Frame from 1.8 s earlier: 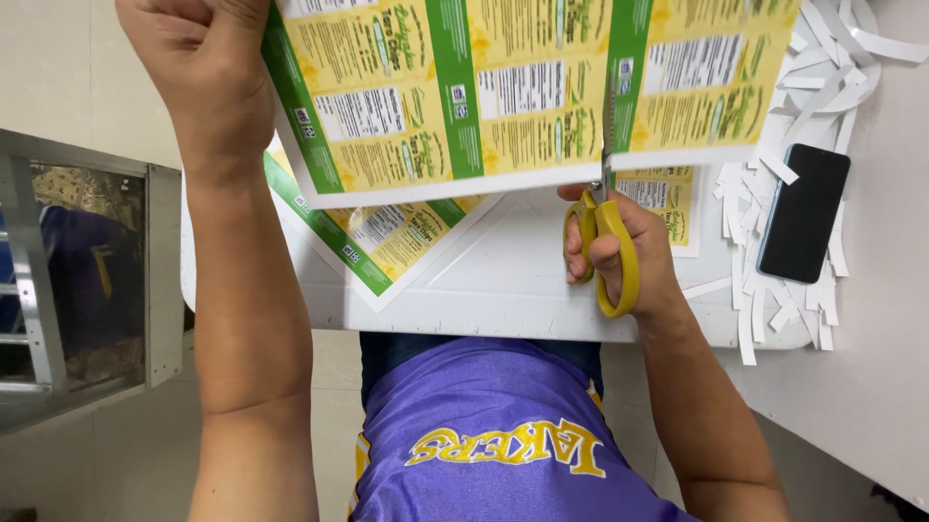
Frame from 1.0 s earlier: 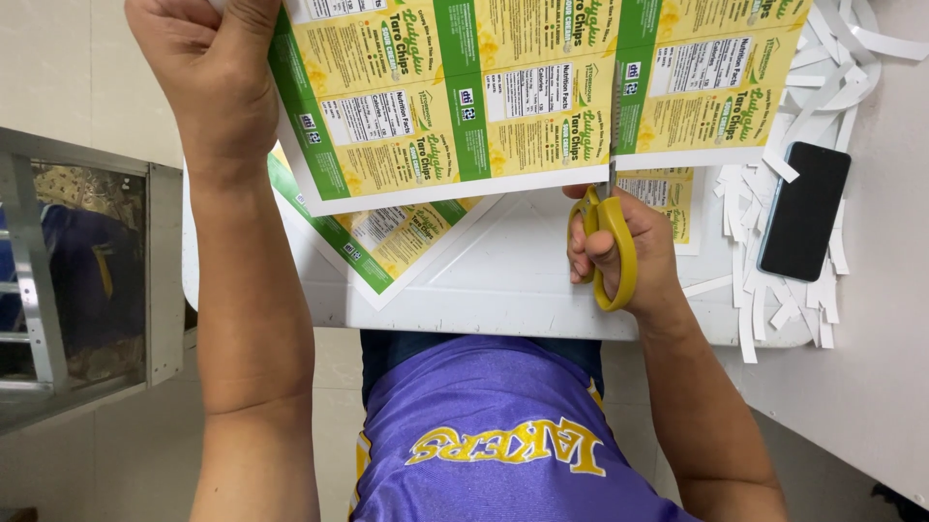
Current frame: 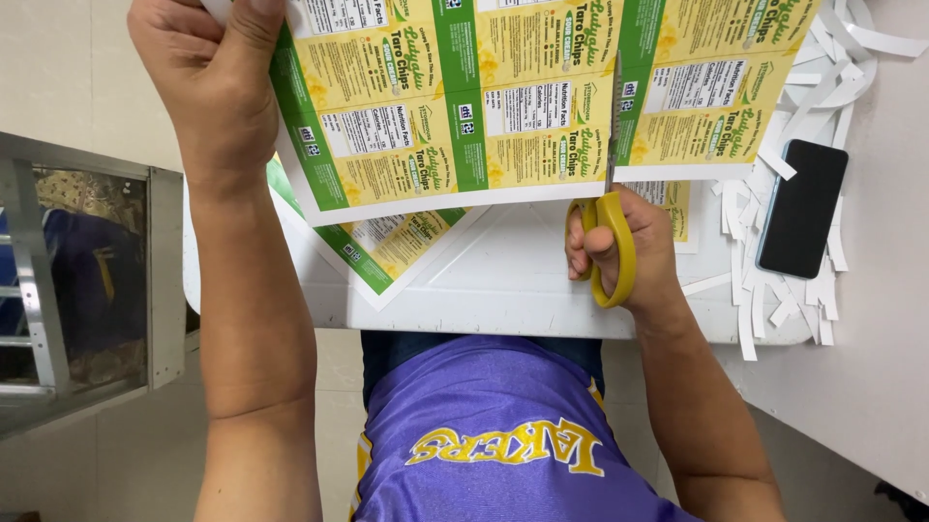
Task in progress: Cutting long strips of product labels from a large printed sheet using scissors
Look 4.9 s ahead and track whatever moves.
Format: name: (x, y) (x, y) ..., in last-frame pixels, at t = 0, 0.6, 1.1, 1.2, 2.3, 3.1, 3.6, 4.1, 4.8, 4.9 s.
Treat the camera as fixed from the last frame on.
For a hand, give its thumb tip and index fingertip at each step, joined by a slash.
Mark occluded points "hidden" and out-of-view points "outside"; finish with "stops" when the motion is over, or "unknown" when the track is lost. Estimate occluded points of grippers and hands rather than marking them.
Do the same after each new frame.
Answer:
yellow-handled scissors: (605, 204) (595, 193) (615, 198) (624, 198) (664, 153) (632, 240) (642, 275) (651, 284) (655, 266) (654, 267)
large printed label sheet: (515, 93) (501, 85) (506, 79) (517, 74) (555, 23) (519, 105) (546, 134) (558, 142) (556, 134) (555, 135)
long single-column label strip: (707, 84) (671, 67) (699, 62) (718, 52) (784, 2) (710, 89) (728, 139) (739, 145) (753, 133) (752, 134)
left hand: outside/(251, 54) (275, 1)/(260, 26) (295, 10)/(280, 15) outside/(286, 6) outside (330, 49)/(318, 30) (372, 50)/(369, 26) (390, 58)/(388, 33) stops
right hand: (595, 243)/(586, 232) (583, 231)/(606, 207) (619, 247)/(581, 163) (628, 244)/(587, 160) (649, 180)/(623, 139) (618, 244)/(591, 209) (623, 273)/(599, 237) (608, 277)/(631, 201) (616, 239)/(609, 200) (614, 238)/(610, 199)

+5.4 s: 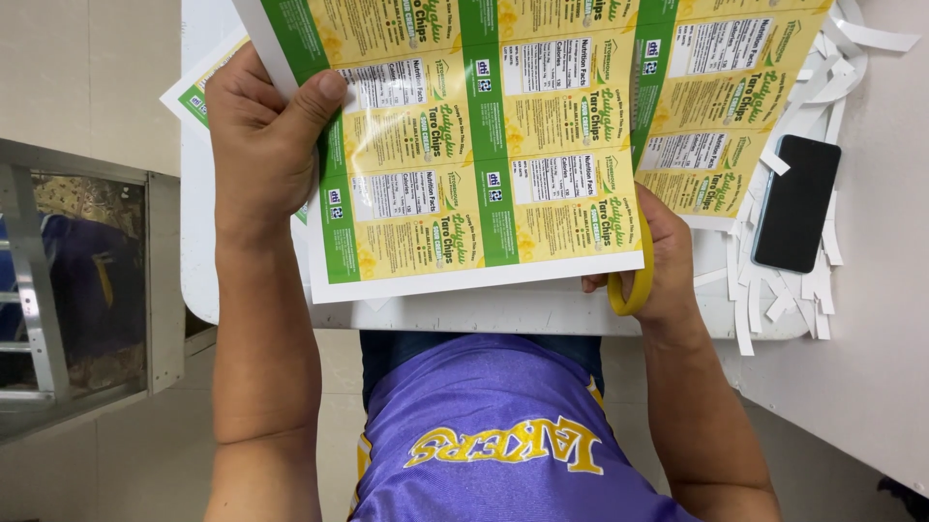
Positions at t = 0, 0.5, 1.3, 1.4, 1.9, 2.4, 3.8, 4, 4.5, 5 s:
yellow-handled scissors: (643, 246) (641, 248) (648, 200) (653, 198) (650, 201) (643, 198) (662, 243) (662, 242) (654, 244) (641, 180)
large printed label sheet: (523, 130) (521, 126) (517, 103) (517, 97) (519, 102) (518, 105) (533, 181) (532, 181) (527, 184) (514, 157)
long single-column label strip: (720, 101) (716, 98) (716, 48) (725, 40) (728, 48) (729, 53) (740, 108) (737, 107) (722, 109) (730, 59)
left hand: (342, 78)/(337, 48) (338, 74)/(334, 45) (339, 78)/(336, 46) (338, 77)/(337, 44) (341, 82)/(338, 51) (340, 80)/(336, 47) (391, 170)/(387, 162) (391, 169)/(388, 161) (389, 169)/(385, 162) (384, 173)/(378, 167)
right hand: (593, 231)/(591, 183) (596, 229)/(589, 185) (585, 223)/(592, 132) (592, 206)/(594, 130) (605, 174)/(592, 133) (594, 173)/(585, 133) (619, 232)/(611, 185) (618, 234)/(611, 184) (620, 232)/(607, 189) (617, 176)/(593, 146)

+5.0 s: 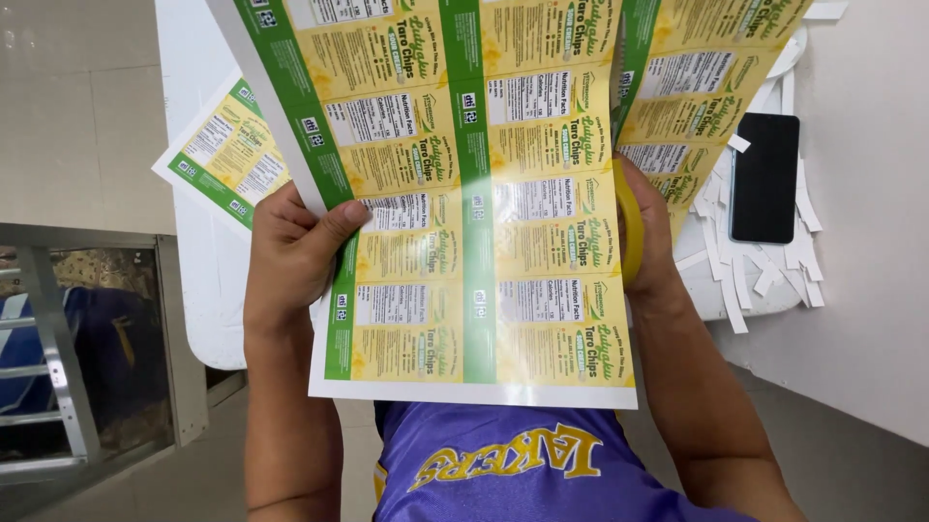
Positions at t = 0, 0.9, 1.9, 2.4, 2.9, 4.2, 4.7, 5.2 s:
yellow-handled scissors: (627, 203) (622, 204) (620, 158) (616, 159) (615, 161) (619, 105) (622, 183) (648, 168)
large printed label sheet: (496, 181) (493, 187) (478, 186) (476, 188) (475, 189) (451, 190) (451, 166) (452, 161)
long single-column label strip: (697, 87) (689, 91) (684, 42) (679, 40) (674, 40) (655, 3) (645, 169) (645, 169)
left hand: (371, 198)/(366, 192) (371, 197)/(367, 194) (369, 209)/(365, 207) (368, 208)/(365, 206) (369, 209)/(366, 208) (369, 209)/(364, 205) (360, 189)/(344, 174) (340, 209)/(290, 223)
right hand: (602, 199)/(581, 170) (597, 196)/(580, 168) (608, 154)/(571, 144) (598, 148)/(572, 134) (594, 162)/(572, 135) (607, 107)/(566, 122) (590, 221)/(597, 167) (594, 206)/(614, 153)

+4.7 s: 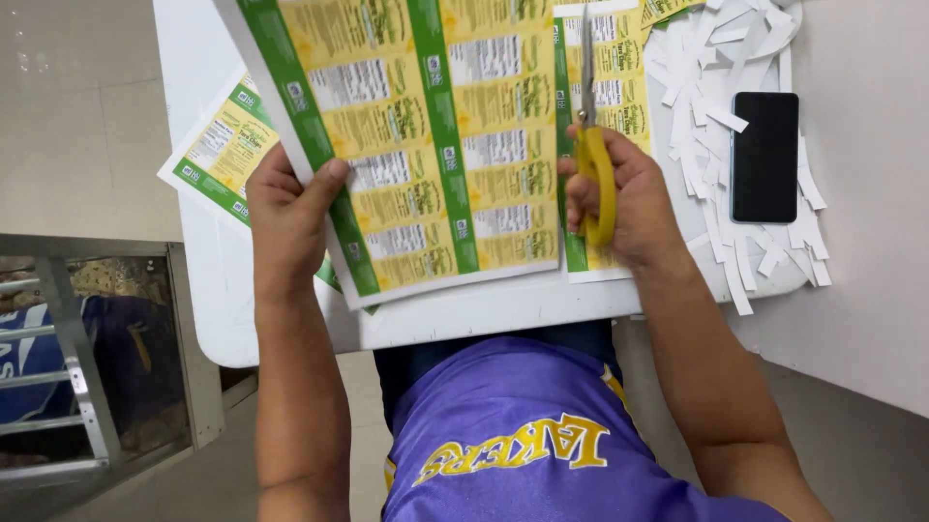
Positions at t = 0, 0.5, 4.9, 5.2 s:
yellow-handled scissors: (591, 142) (611, 124) (545, 197) (547, 199)
large printed label sheet: (433, 130) (434, 128) (500, 48) (506, 44)
left hand: (352, 153)/(337, 141) (335, 175)/(292, 191) (355, 8)/(334, 12) (356, 11)/outside
right hand: (564, 178)/(569, 131) (565, 162)/(581, 114) (538, 241)/(516, 185) (544, 244)/(518, 188)

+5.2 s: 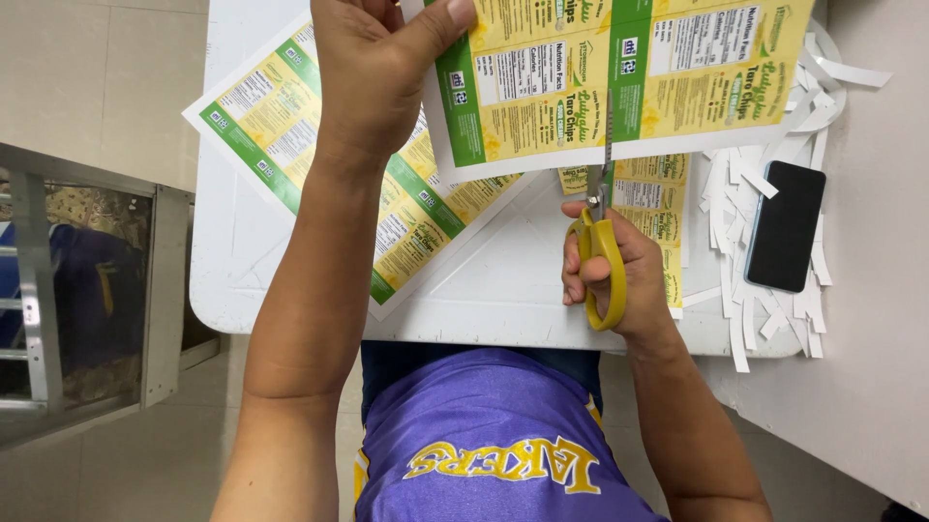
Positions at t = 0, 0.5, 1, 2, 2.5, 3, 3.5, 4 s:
large printed label sheet: (617, 73) (620, 94) (618, 95) (628, 106) (633, 110) (634, 115) (634, 116) (626, 113)
left hand: (474, 4)/outside (487, 36)/(458, 28) (487, 36)/(458, 29) (503, 58)/(478, 9) (505, 70)/(476, 4) (505, 82)/(475, 18) stops
right hand: (594, 274)/(566, 211) (604, 274)/(566, 214) (594, 269)/(567, 221) (605, 265)/(584, 254) (613, 264)/(583, 257) (615, 262)/(579, 259) (610, 261)/(579, 256) (605, 255)/(574, 255)

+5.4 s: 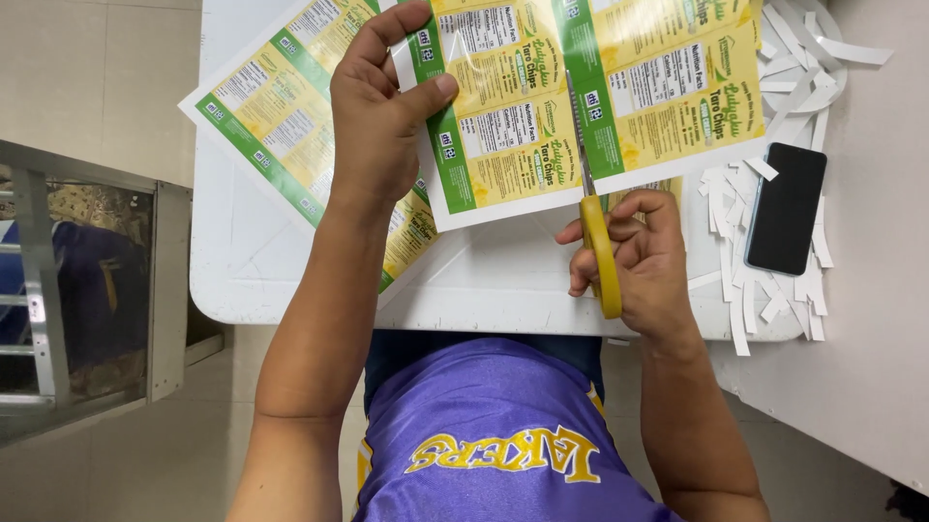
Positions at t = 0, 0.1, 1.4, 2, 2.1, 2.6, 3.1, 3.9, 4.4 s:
yellow-handled scissors: (591, 207) (590, 210) (621, 209) (609, 207) (607, 214) (607, 216) (591, 175) (591, 186) (599, 201)
large printed label sheet: (584, 90) (584, 92) (571, 97) (575, 119) (579, 127) (583, 136) (581, 95) (591, 50) (595, 83)
left hand: (457, 84)/(426, 20) (456, 81)/(423, 18) (458, 102)/(425, 34) (472, 132)/(444, 65) (473, 145)/(445, 74) (475, 151)/(452, 79) (484, 106)/(464, 31) (485, 106)/(465, 29) (484, 110)/(460, 37)
right hand: (575, 259)/(618, 223) (569, 271)/(617, 212) (683, 275)/(578, 165) (616, 251)/(562, 211) (608, 259)/(558, 214) (609, 252)/(560, 214) (586, 203)/(570, 154) (581, 202)/(558, 162) (586, 213)/(557, 170)

